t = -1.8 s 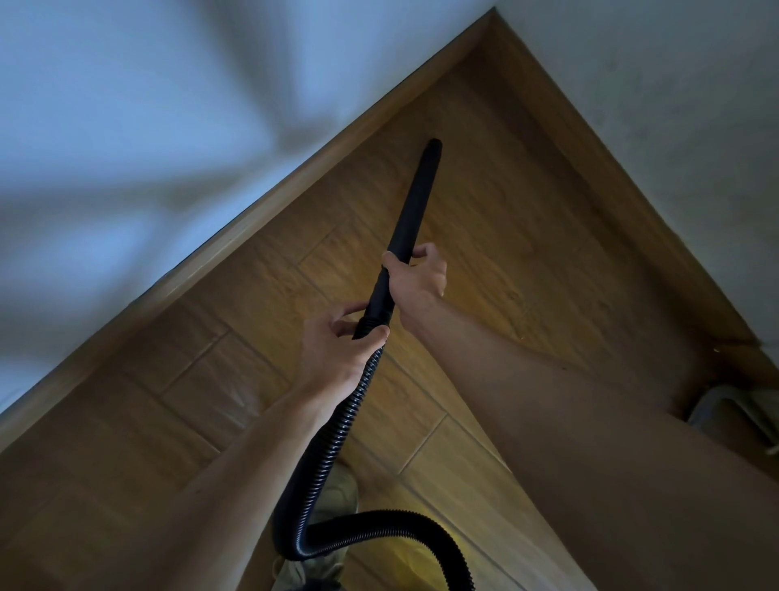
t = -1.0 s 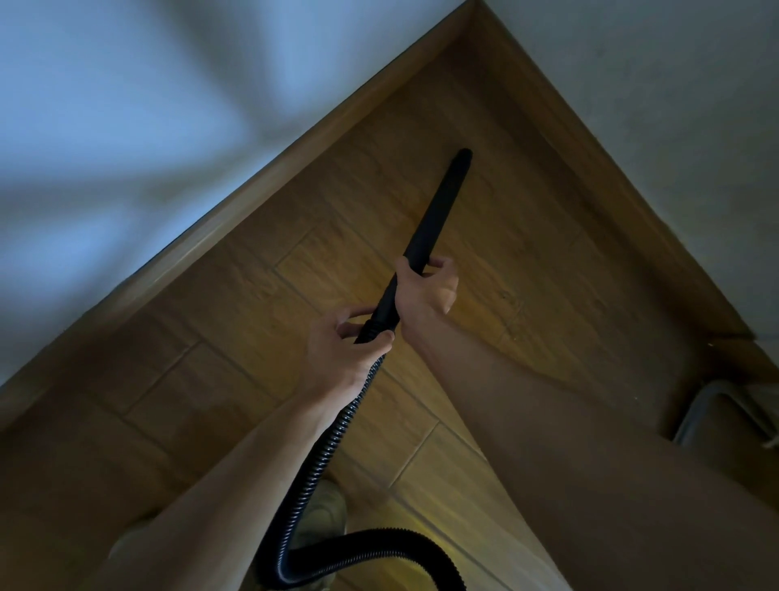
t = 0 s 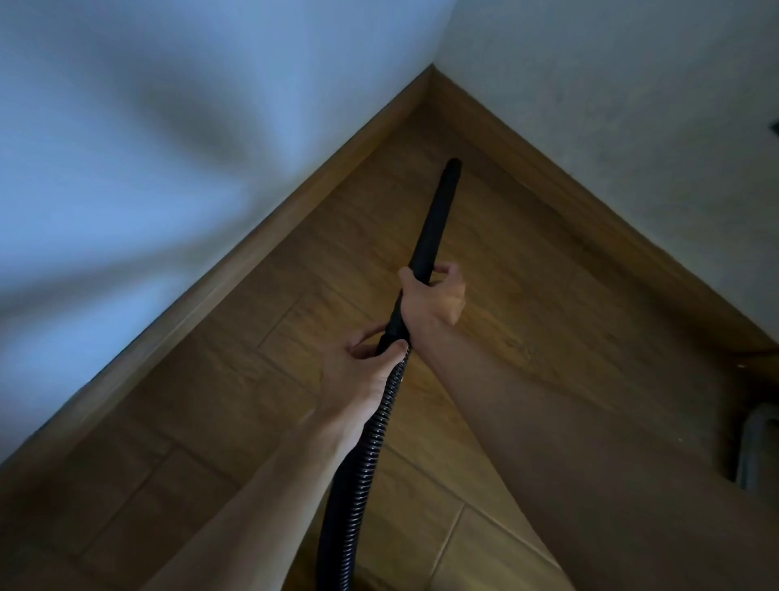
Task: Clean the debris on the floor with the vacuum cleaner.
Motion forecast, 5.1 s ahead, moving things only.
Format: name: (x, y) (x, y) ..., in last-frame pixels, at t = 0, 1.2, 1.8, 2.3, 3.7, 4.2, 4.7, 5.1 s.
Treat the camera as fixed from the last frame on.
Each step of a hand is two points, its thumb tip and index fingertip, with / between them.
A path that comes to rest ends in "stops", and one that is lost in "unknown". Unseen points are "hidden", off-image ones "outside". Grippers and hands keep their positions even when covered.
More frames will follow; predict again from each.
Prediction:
black vacuum hose with nozzle: (425, 252) (310, 346) (259, 467) (63, 538) outside outside outside hidden
left hand: (409, 340)/(401, 326) (281, 519)/(263, 487) outside outside outside unknown
right hand: (406, 267)/(430, 266) (298, 369)/(320, 370) (254, 477)/(282, 477) (60, 575)/(101, 557) outside outside outside unknown

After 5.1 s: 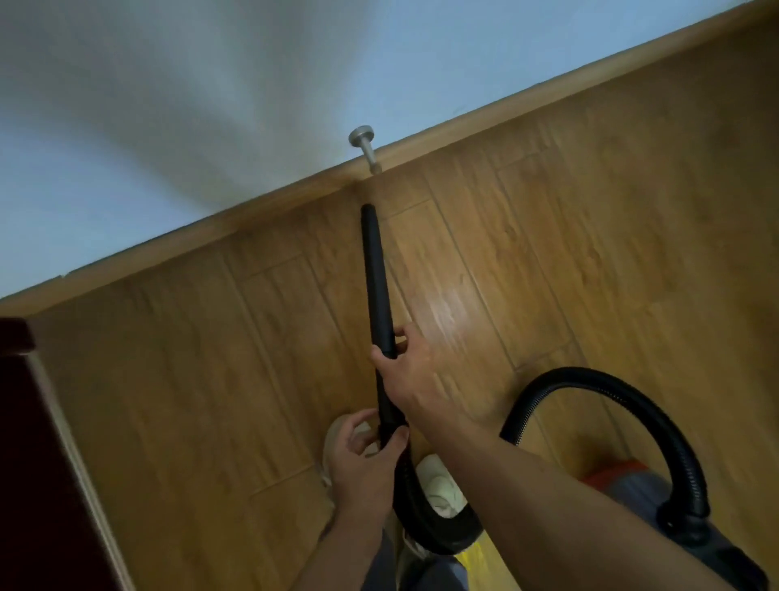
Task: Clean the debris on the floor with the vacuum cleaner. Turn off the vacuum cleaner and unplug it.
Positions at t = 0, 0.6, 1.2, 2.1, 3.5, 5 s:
black vacuum hose with nozzle: (381, 317) (327, 358) (210, 398) (361, 364) outside outside
left hand: (406, 425)/(384, 412) (366, 480)/(343, 472) (260, 495)/(245, 489) (374, 511)/(352, 481) outside outside
right hand: (373, 342)/(386, 334) (318, 398)/(332, 386) (202, 443)/(211, 422) (346, 411)/(360, 402) outside outside

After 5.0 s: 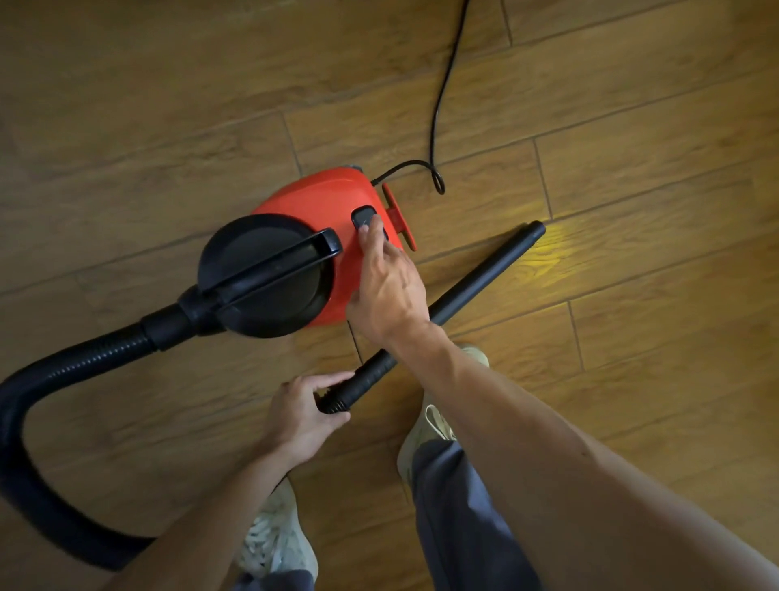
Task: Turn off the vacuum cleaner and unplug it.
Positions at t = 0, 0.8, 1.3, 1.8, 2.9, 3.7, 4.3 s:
black vacuum hose with nozzle: (448, 305) (445, 305) (453, 304) (469, 288) stops
left hand: (348, 416)/(354, 373) (347, 413)/(363, 372) (341, 393)/(341, 366) (438, 408)/(391, 335) unknown
right hand: (357, 292)/(376, 210) (382, 343)/(397, 354) (392, 345)/(405, 353) (519, 408)/(517, 352) unknown

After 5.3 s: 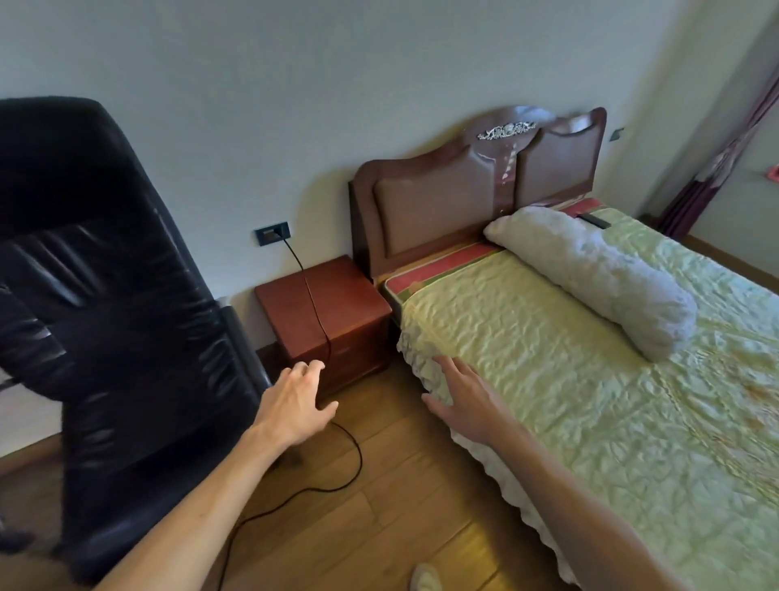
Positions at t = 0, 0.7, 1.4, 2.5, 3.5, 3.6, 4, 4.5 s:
black power plug with cord: (279, 233) (279, 233) (279, 233) (280, 235) (295, 257) (296, 254) (282, 265) (218, 326)
left hand: (340, 397)/(323, 357) (317, 311)/(295, 293) (289, 258)/(272, 250) (304, 264)/(300, 260) (321, 294)/(316, 289) (319, 293)/(315, 287) (311, 314)/(306, 309) (287, 376)/(281, 372)
right hand: (422, 391)/(432, 351) (362, 293)/(361, 270) (309, 228)/(311, 219) (276, 233)/(281, 232) (291, 256)/(296, 255) (291, 252)/(296, 252) (279, 262)/(286, 263) (219, 325)/(228, 322)

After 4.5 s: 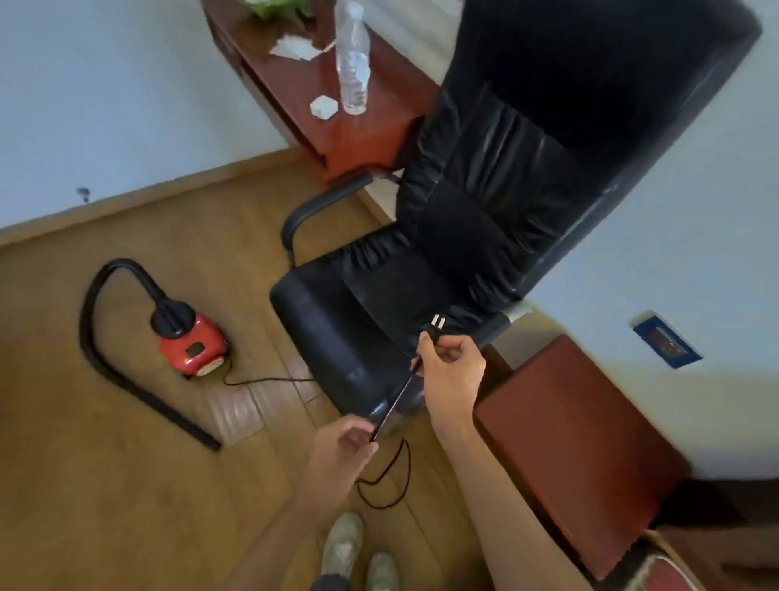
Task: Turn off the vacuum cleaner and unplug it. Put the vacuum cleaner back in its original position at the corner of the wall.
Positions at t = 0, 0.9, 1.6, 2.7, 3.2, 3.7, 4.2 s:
black power plug with cord: (433, 330) (140, 309) (53, 249) (93, 229) (138, 265) (159, 284) (162, 276)
left hand: (378, 445)/(379, 436) (158, 446)/(145, 439) (79, 362)/(58, 357) (98, 278)/(91, 279) (145, 301)/(137, 301) (161, 316)/(154, 318) (165, 308)/(158, 316)
right hand: (425, 334)/(433, 344) (81, 329)/(95, 326) outside/(6, 250) (42, 211)/(52, 212) (111, 261)/(118, 261) (138, 284)/(146, 283) (142, 277)/(145, 275)

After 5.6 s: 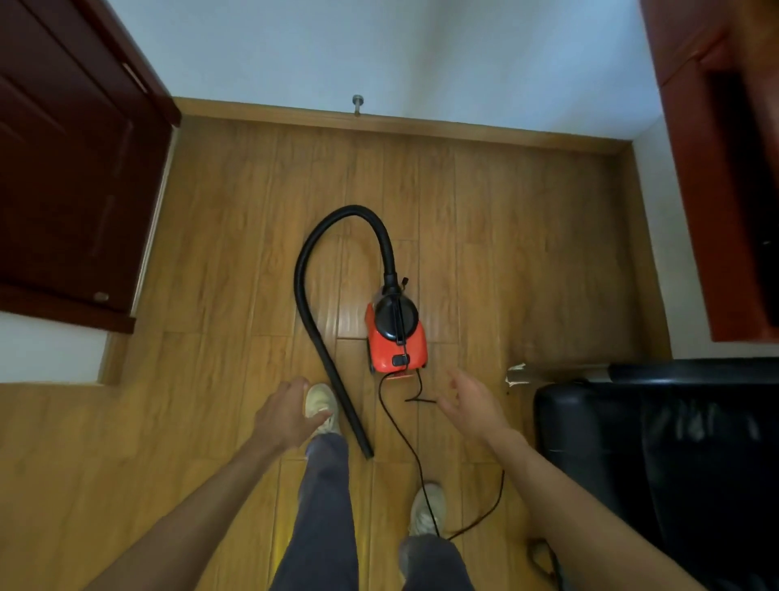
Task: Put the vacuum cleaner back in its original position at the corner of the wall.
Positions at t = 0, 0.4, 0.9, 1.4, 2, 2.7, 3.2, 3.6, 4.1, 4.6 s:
red and black vacuum cleaner body: (396, 333) (396, 333) (396, 333) (396, 333) (396, 333) (396, 333) (396, 333) (401, 328) (399, 334) (366, 303)
black vacuum hose with nozzle: (347, 408) (347, 408) (347, 408) (347, 408) (347, 408) (347, 408) (347, 408) (343, 399) (344, 390) (330, 366)
left hand: (330, 411)/(309, 391) (396, 500)/(362, 465) (371, 529)/(337, 498) (321, 450)/(297, 418) (320, 398)/(298, 370) (363, 343)/(343, 339) (336, 357)/(321, 352) (333, 359)/(315, 362) (327, 348)/(316, 348) (295, 319)/(282, 322)
right hand: (437, 395)/(443, 372) (506, 479)/(505, 446) (471, 492)/(469, 461) (419, 434)/(421, 407) (421, 391)/(423, 369) (415, 309)/(422, 310) (387, 307)/(401, 300) (390, 296)/(404, 297) (384, 303)/(390, 312) (352, 266)/(359, 273)

